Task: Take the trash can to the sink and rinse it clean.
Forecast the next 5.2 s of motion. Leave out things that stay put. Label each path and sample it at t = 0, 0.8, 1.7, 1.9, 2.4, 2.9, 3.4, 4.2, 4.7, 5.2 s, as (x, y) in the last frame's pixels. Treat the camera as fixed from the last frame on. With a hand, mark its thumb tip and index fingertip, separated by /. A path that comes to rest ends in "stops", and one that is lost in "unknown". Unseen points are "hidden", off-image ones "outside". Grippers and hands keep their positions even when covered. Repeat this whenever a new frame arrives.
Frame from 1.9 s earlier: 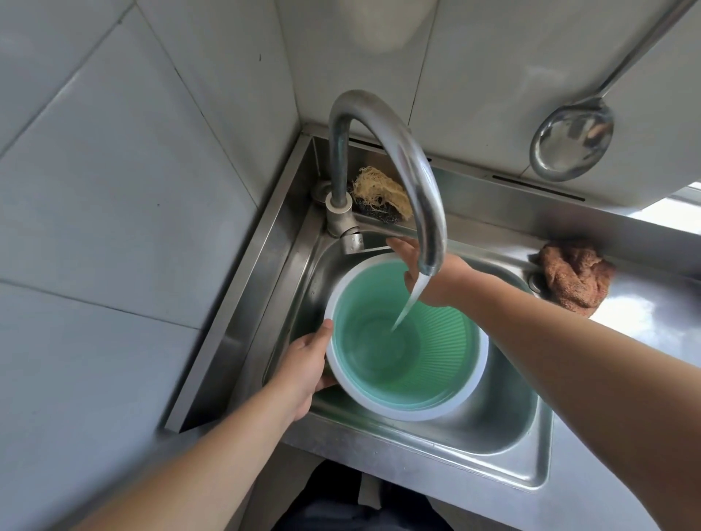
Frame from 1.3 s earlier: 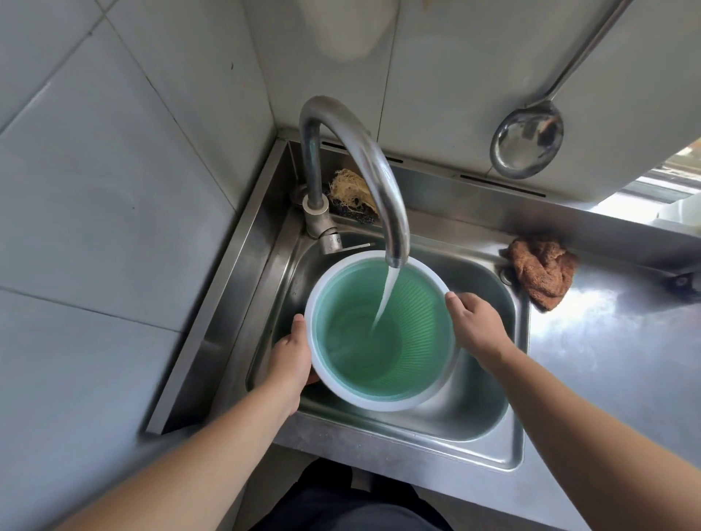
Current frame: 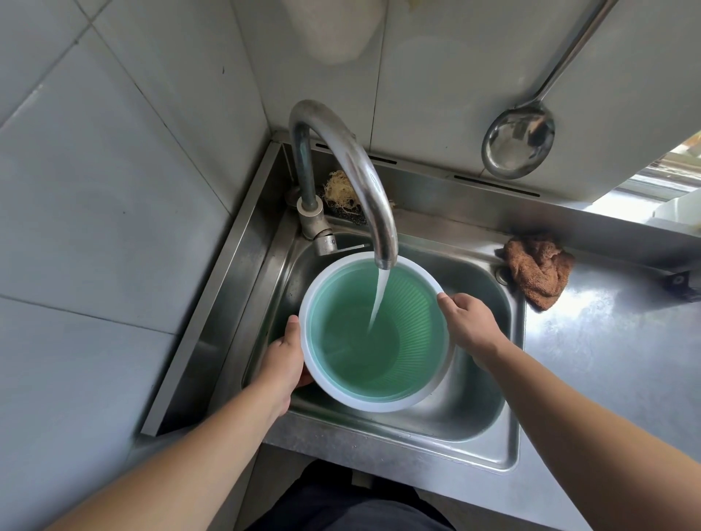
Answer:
green ribbed trash can with white rim: (377, 332) (379, 331) (379, 332) (379, 331) (379, 331) (377, 333) (409, 318) (398, 334) (415, 324) (428, 317)
left hand: (292, 319)/(321, 345) (292, 318)/(319, 345) (292, 319)/(315, 350) (292, 318)/(314, 351) (296, 318)/(320, 341) (302, 286)/(307, 299) (331, 262)/(339, 279) (314, 277)/(325, 296) (323, 270)/(336, 282) (335, 263)/(341, 277)
right hand: (439, 292)/(444, 320) (382, 255)/(389, 256) unknown

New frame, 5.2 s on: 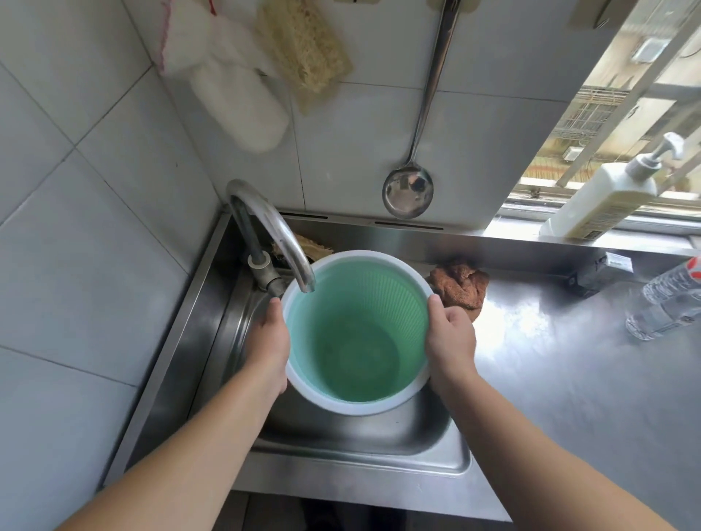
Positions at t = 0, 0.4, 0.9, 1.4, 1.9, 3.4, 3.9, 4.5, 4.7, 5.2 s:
green ribbed trash can with white rim: (357, 333) (366, 340) (369, 338) (364, 341) (374, 337) (471, 394) (471, 398) (490, 405) (494, 403) (487, 404)
left hand: (276, 299)/(286, 313) (284, 311)/(301, 330) (289, 294)/(304, 310) (282, 305)/(301, 321) (289, 311)/(312, 325) (373, 414)/(382, 404) (374, 420)/(382, 411) (385, 437)/(390, 432) (391, 441)/(400, 437) (393, 449)/(395, 444)
right hand: (435, 296)/(437, 325) (440, 295)/(445, 325) (444, 304)/(437, 327) (435, 301)/(432, 326) (443, 291)/(446, 315) (436, 278)/(442, 279) (437, 288)/(441, 267) (430, 287)/(431, 264) (432, 294)/(431, 280) (428, 295)/(430, 293)

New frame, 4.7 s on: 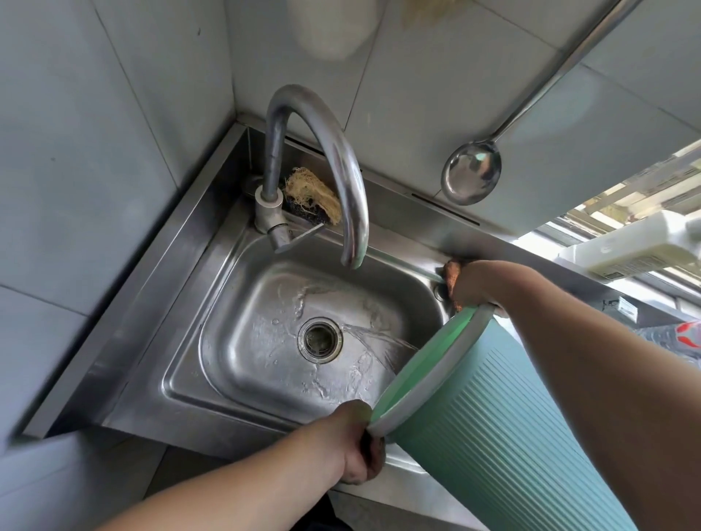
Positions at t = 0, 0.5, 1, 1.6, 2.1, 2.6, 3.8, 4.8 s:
green ribbed trash can with white rim: (495, 427) (490, 428) (472, 402) (367, 324) (348, 332) (340, 342) (356, 343) (352, 337)
brown cleaning cloth: (451, 277) (451, 277) (451, 277) (451, 277) (451, 277) (460, 275) (338, 277) (303, 360)
left hand: (371, 433)/(386, 435) (374, 444)/(381, 444) (347, 393)/(357, 387) (279, 281)/(299, 303) (279, 293)/(287, 309) (273, 302)/(287, 320) (279, 301)/(286, 313) (278, 300)/(293, 315)
right hand: (457, 295)/(455, 278) (454, 296)/(451, 292) (455, 266)/(452, 279) (439, 295)/(443, 307) (430, 300)/(435, 316) (440, 283)/(465, 266) (372, 271)/(348, 280) (304, 356)/(302, 361)

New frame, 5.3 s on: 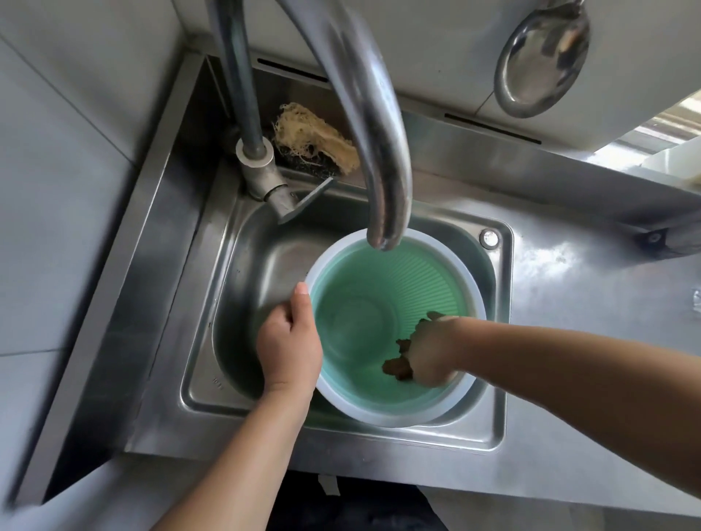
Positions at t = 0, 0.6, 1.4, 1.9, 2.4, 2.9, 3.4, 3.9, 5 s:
green ribbed trash can with white rim: (392, 326) (387, 325) (403, 340) (402, 342) (402, 342) (395, 340) (401, 337) (403, 338) (408, 334)
brown cleaning cloth: (407, 357) (401, 292) (351, 385) (363, 319) (372, 299) (358, 301) (345, 307) (341, 362) (392, 312)
left hand: (295, 284)/(315, 316) (297, 277)/(311, 323) (308, 287)/(314, 332) (304, 291)/(310, 332) (301, 301)/(319, 320) (294, 297)/(316, 307) (304, 292)/(326, 301) (301, 294)/(323, 313) (307, 297)/(319, 329)
right hand: (407, 372)/(386, 363) (416, 320)/(392, 298) (335, 359)/(331, 376) (356, 320)/(359, 305) (353, 302)/(372, 296) (346, 316)/(363, 293) (339, 328)/(338, 300) (339, 361)/(335, 349) (375, 312)/(412, 304)

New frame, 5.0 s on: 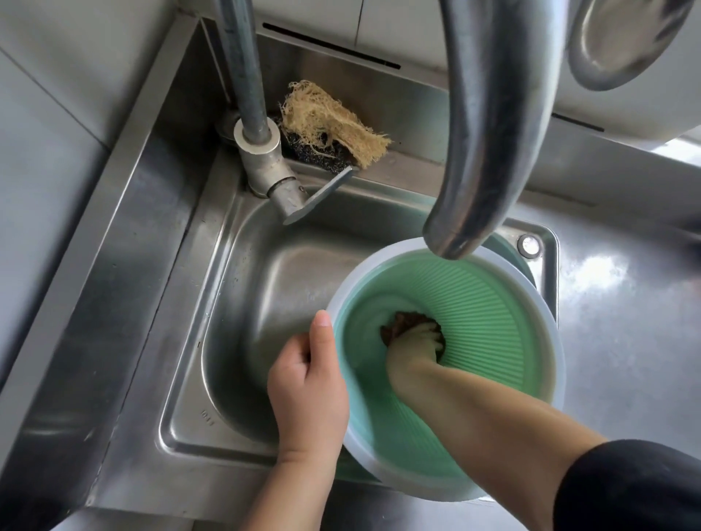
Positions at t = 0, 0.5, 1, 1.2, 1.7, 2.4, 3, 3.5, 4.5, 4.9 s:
green ribbed trash can with white rim: (446, 363) (467, 371) (485, 379) (476, 356) (443, 320) (421, 327) (402, 326) (408, 325) (438, 457) outside
brown cleaning cloth: (411, 327) (375, 385) (399, 296) (406, 271) (402, 227) (435, 373) (574, 210) (549, 207) (569, 217) (569, 217)
left hand: (317, 313)/(332, 353) (345, 315)/(356, 348) (359, 311)/(380, 358) (364, 290)/(376, 340) (330, 259)/(347, 301) (324, 249)/(323, 307) (307, 249)/(310, 283) (307, 256)/(323, 284) (352, 327)/(337, 368) unknown
right hand: (392, 327)/(434, 319) (362, 369)/(358, 378) (434, 283)/(409, 263) (424, 253)/(394, 237) (377, 222)/(365, 224) (436, 396)/(431, 366) (595, 221)/(589, 223) (531, 238)/(567, 200) outside outside

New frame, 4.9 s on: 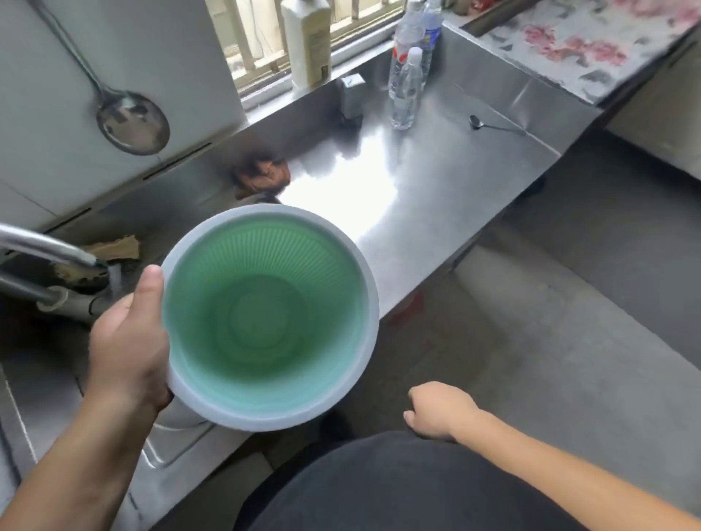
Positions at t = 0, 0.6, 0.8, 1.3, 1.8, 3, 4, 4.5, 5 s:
green ribbed trash can with white rim: (266, 317) (575, 357) (608, 373) (558, 352) (631, 280) outside outside outside (661, 115)
left hand: (151, 268)/(187, 293) (546, 271)/(496, 285) (573, 304)/(555, 340) (542, 300)/(515, 320) (611, 236)/(600, 252) outside outside outside (641, 112)/(644, 114)
right hand: (407, 409)/(418, 410) (598, 482)/(600, 488) (669, 527)/outside outside outside outside outside outside outside

